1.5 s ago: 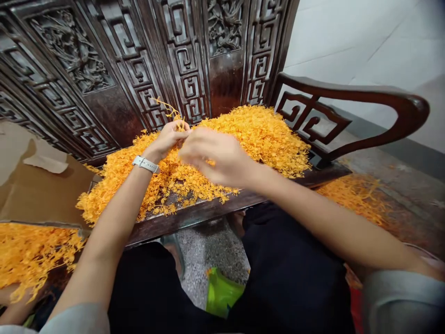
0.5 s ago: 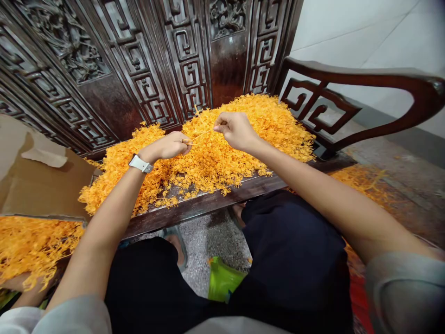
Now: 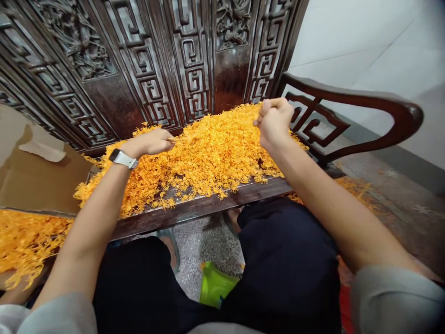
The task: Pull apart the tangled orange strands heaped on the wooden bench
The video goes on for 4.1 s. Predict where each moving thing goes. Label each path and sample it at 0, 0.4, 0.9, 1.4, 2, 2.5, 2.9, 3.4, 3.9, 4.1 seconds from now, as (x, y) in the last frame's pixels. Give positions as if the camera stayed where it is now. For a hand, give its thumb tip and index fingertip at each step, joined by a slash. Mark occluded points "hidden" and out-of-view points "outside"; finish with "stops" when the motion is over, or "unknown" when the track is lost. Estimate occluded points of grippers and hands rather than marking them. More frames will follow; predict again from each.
orange branched plastic sprig: (178, 139) (185, 147) (206, 155) (185, 142) (183, 128) (160, 118) (147, 116) (177, 124) (183, 131) (158, 126)
left hand: (170, 151)/(164, 149) (177, 155)/(172, 158) (193, 163)/(189, 169) (188, 156)/(190, 157) (188, 120)/(196, 119) (181, 121)/(183, 120) (157, 116)/(158, 113) (193, 120)/(201, 121) (180, 123)/(183, 124) (159, 121)/(164, 119)
right hand: (251, 102)/(246, 109) (218, 135)/(217, 132) (223, 132)/(230, 136) (224, 134)/(225, 132) (200, 137)/(202, 134) (205, 147)/(210, 146) (195, 207)/(198, 207) (198, 139)/(200, 133) (197, 154)/(191, 164) (185, 187)/(174, 192)

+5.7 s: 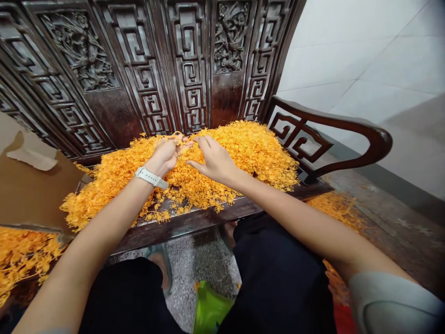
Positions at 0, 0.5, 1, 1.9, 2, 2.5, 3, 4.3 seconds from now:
orange branched plastic sprig: (177, 140) (178, 138) (174, 141) (172, 135) (175, 136) (139, 133) (157, 130) (185, 137)
left hand: (183, 138)/(181, 135) (184, 139)/(179, 136) (187, 141)/(181, 140) (180, 130)/(177, 128) (181, 130)/(178, 129) (152, 134)/(145, 129) (171, 127)/(168, 126) (194, 133)/(187, 136)
right hand: (193, 157)/(192, 141) (198, 157)/(190, 153) (193, 165)/(191, 173) (183, 151)/(191, 155) (180, 155)/(188, 159) (169, 260)/(169, 247) (206, 141)/(210, 146) (194, 156)/(198, 159)

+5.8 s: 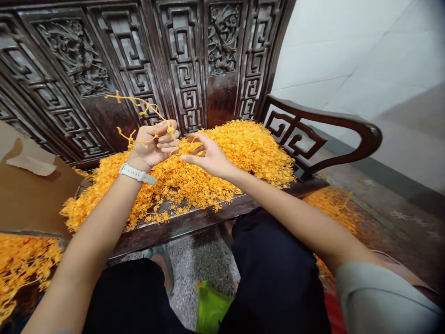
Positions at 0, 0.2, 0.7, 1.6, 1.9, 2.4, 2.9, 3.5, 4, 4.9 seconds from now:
orange branched plastic sprig: (149, 116) (142, 113) (152, 125) (144, 113) (142, 111) (138, 106) (202, 178) (308, 232) hidden hidden
left hand: (166, 119)/(164, 126) (156, 106)/(150, 116) (155, 114)/(150, 120) (160, 112)/(150, 113) unknown
right hand: (181, 159)/(185, 142) (185, 159)/(191, 162) (164, 182)/(178, 189) (185, 156)/(189, 156) unknown

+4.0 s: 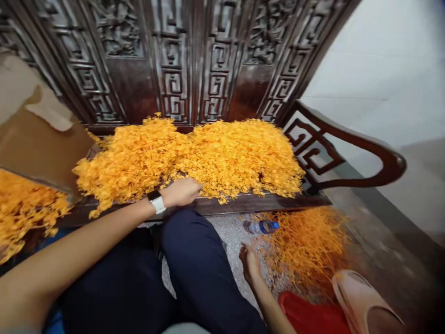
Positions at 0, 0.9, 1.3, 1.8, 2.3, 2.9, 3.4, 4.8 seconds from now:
orange branched plastic sprig: hidden (178, 142) (224, 113) (308, 83) (369, 46) (212, 150) (165, 157) (178, 171)
left hand: (199, 193)/(197, 193) (162, 166)/(150, 146) (162, 165)/(151, 147) (162, 163)/(151, 148) (247, 116)/(230, 101) (183, 162)/(191, 163) (161, 164)/(165, 158) (170, 182)/(175, 177)

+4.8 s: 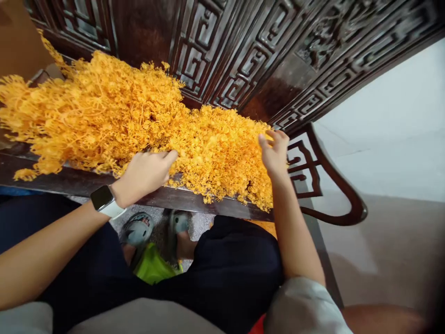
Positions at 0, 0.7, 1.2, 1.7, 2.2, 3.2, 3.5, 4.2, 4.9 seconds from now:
orange branched plastic sprig: (175, 158) (196, 167) (178, 162) (190, 178) (191, 183) (196, 181) (192, 182) (190, 186) (179, 161)
left hand: (161, 169)/(169, 164) (170, 173)/(182, 174) (165, 165)/(172, 164) (174, 181)/(180, 183) (175, 186)/(183, 189) (202, 168)/(188, 177) (199, 163)/(186, 174) (194, 160)/(184, 171) (188, 155)/(183, 161)
right hand: (262, 137)/(264, 136) (250, 124)/(252, 139) (234, 144)/(231, 139) (235, 159)/(230, 156) (278, 130)/(280, 126) (217, 152)/(215, 164) (235, 138)/(222, 149) (279, 119)/(270, 126) (239, 133)/(249, 128)

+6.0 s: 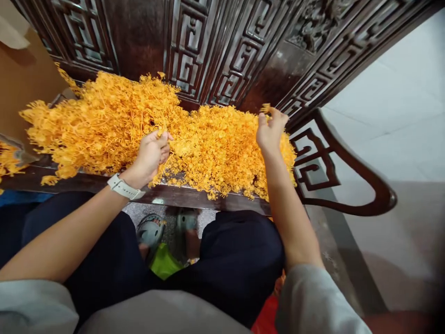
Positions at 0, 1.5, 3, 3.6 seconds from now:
orange branched plastic sprig: (167, 141) (164, 137) (195, 152) (198, 163)
left hand: (170, 134)/(169, 139) (178, 128)/(167, 135) (205, 148)/(197, 156) (211, 155)/(201, 167)

